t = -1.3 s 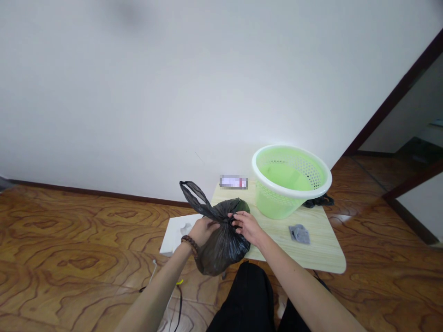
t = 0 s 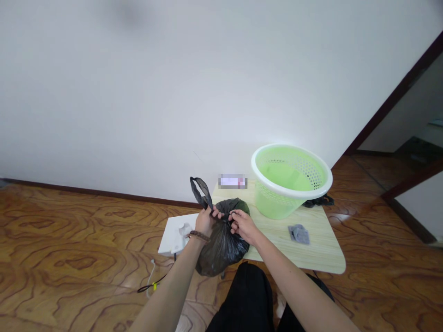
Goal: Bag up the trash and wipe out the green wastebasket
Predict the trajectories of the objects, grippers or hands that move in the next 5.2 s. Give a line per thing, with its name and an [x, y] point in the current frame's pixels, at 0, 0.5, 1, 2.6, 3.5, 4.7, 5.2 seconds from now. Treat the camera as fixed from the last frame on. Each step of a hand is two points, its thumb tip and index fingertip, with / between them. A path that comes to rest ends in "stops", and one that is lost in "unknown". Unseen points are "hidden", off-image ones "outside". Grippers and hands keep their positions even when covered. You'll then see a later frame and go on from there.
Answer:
left hand: [214, 203]/[215, 209] [220, 204]/[219, 212] [216, 205]/[219, 209] [219, 214]/[220, 220] [226, 219]/[220, 230] [224, 215]/[223, 226] [222, 214]/[222, 226]
right hand: [232, 213]/[232, 213] [230, 212]/[228, 216] [232, 217]/[230, 218] [231, 221]/[229, 219] [227, 219]/[229, 207] [229, 228]/[237, 221] [229, 228]/[234, 223]

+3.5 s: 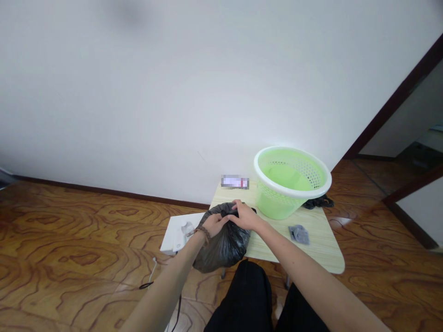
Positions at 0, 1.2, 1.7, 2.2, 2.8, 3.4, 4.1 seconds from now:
left hand: [229, 216]/[223, 227] [227, 213]/[226, 223] [225, 212]/[225, 224] [226, 210]/[227, 216] [230, 214]/[228, 222] [229, 212]/[229, 216] [228, 214]/[229, 217]
right hand: [230, 217]/[232, 205] [231, 226]/[239, 220] [232, 226]/[237, 221] [235, 213]/[233, 224] [231, 219]/[234, 219] [227, 219]/[228, 223] [230, 226]/[234, 231]

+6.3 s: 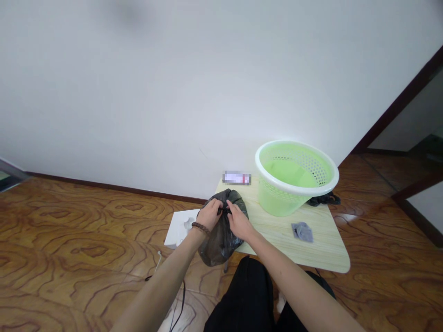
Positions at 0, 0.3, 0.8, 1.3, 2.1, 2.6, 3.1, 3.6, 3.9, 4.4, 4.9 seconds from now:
left hand: [221, 210]/[222, 208] [222, 211]/[224, 209] [224, 211]/[223, 212] [224, 212]/[224, 212] [224, 210]/[222, 217] [223, 210]/[221, 219] [225, 214]/[223, 221] [225, 211]/[223, 218] [225, 213]/[224, 219] [223, 216]/[221, 215] [220, 226]/[215, 211]
right hand: [231, 214]/[228, 200] [231, 211]/[226, 205] [230, 213]/[226, 210] [233, 211]/[231, 210] [234, 208]/[234, 210] [239, 206]/[240, 212] [237, 211]/[238, 213] [237, 209]/[239, 211] [238, 208]/[240, 212] [243, 211]/[243, 211] [238, 221]/[245, 208]

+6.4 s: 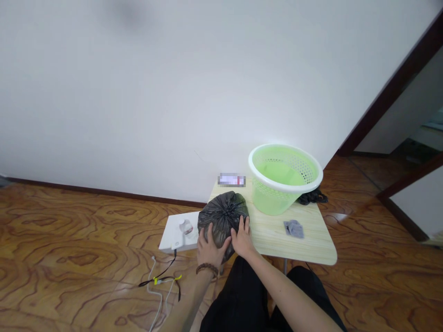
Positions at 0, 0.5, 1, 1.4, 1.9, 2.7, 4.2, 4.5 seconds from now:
full black trash bag: [224, 223] [222, 217] stops
left hand: [227, 238]/[210, 224] [229, 228]/[211, 220] [228, 223]/[210, 215] [229, 224]/[211, 215] [217, 221]/[213, 214] [274, 170]/[270, 165] [263, 191]/[253, 187] [273, 191]/[257, 191]
right hand: [233, 229]/[242, 217] [232, 222]/[239, 209] [232, 217]/[238, 205] [232, 219]/[239, 206] [262, 218]/[265, 209] [321, 184]/[329, 178] [296, 236]/[297, 231] [293, 236]/[296, 225]

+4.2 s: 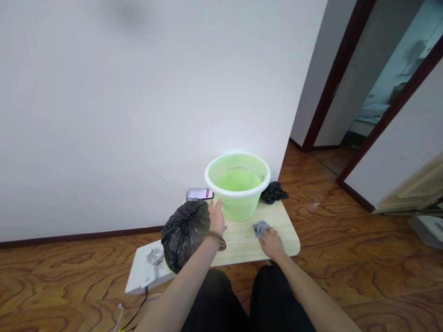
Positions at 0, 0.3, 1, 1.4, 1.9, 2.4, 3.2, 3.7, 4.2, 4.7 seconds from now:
gray cloth: [261, 229] [260, 229] [259, 225] [244, 246] [238, 256] [246, 254] [237, 261] [239, 268] [248, 261] [270, 222]
right hand: [261, 237]/[263, 233] [259, 238]/[262, 226] [264, 227]/[260, 226] [255, 256]/[248, 249] [254, 257]/[247, 251] [274, 244]/[271, 242] [246, 282]/[235, 272] [253, 267]/[252, 255] [254, 259]/[252, 258] [274, 221]/[274, 214]

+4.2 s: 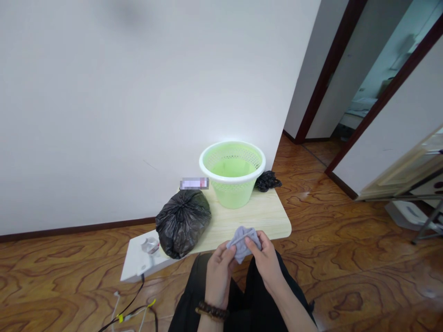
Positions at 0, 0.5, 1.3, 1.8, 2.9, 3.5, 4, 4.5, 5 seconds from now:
green wastebasket with white rim: [233, 173] [233, 173] [244, 190] [247, 189] [240, 185] [245, 185] stops
gray cloth: [243, 242] [265, 205] [269, 207] [264, 218] [255, 204] [252, 207] [236, 212] [241, 211] [230, 212]
left hand: [235, 248]/[236, 240] [227, 178]/[223, 183] [248, 225]/[242, 219] [231, 214]/[226, 208] [237, 153]/[241, 148] [238, 155]/[246, 146] [237, 154]/[244, 147] [238, 154]/[244, 147] [237, 154]/[240, 148]
right hand: [250, 238]/[248, 238] [269, 203]/[268, 198] [275, 212]/[266, 206] [271, 222]/[262, 219] [260, 207]/[253, 203] [252, 210]/[251, 207] [237, 221]/[233, 211] [245, 216]/[242, 216] [232, 213]/[226, 209]

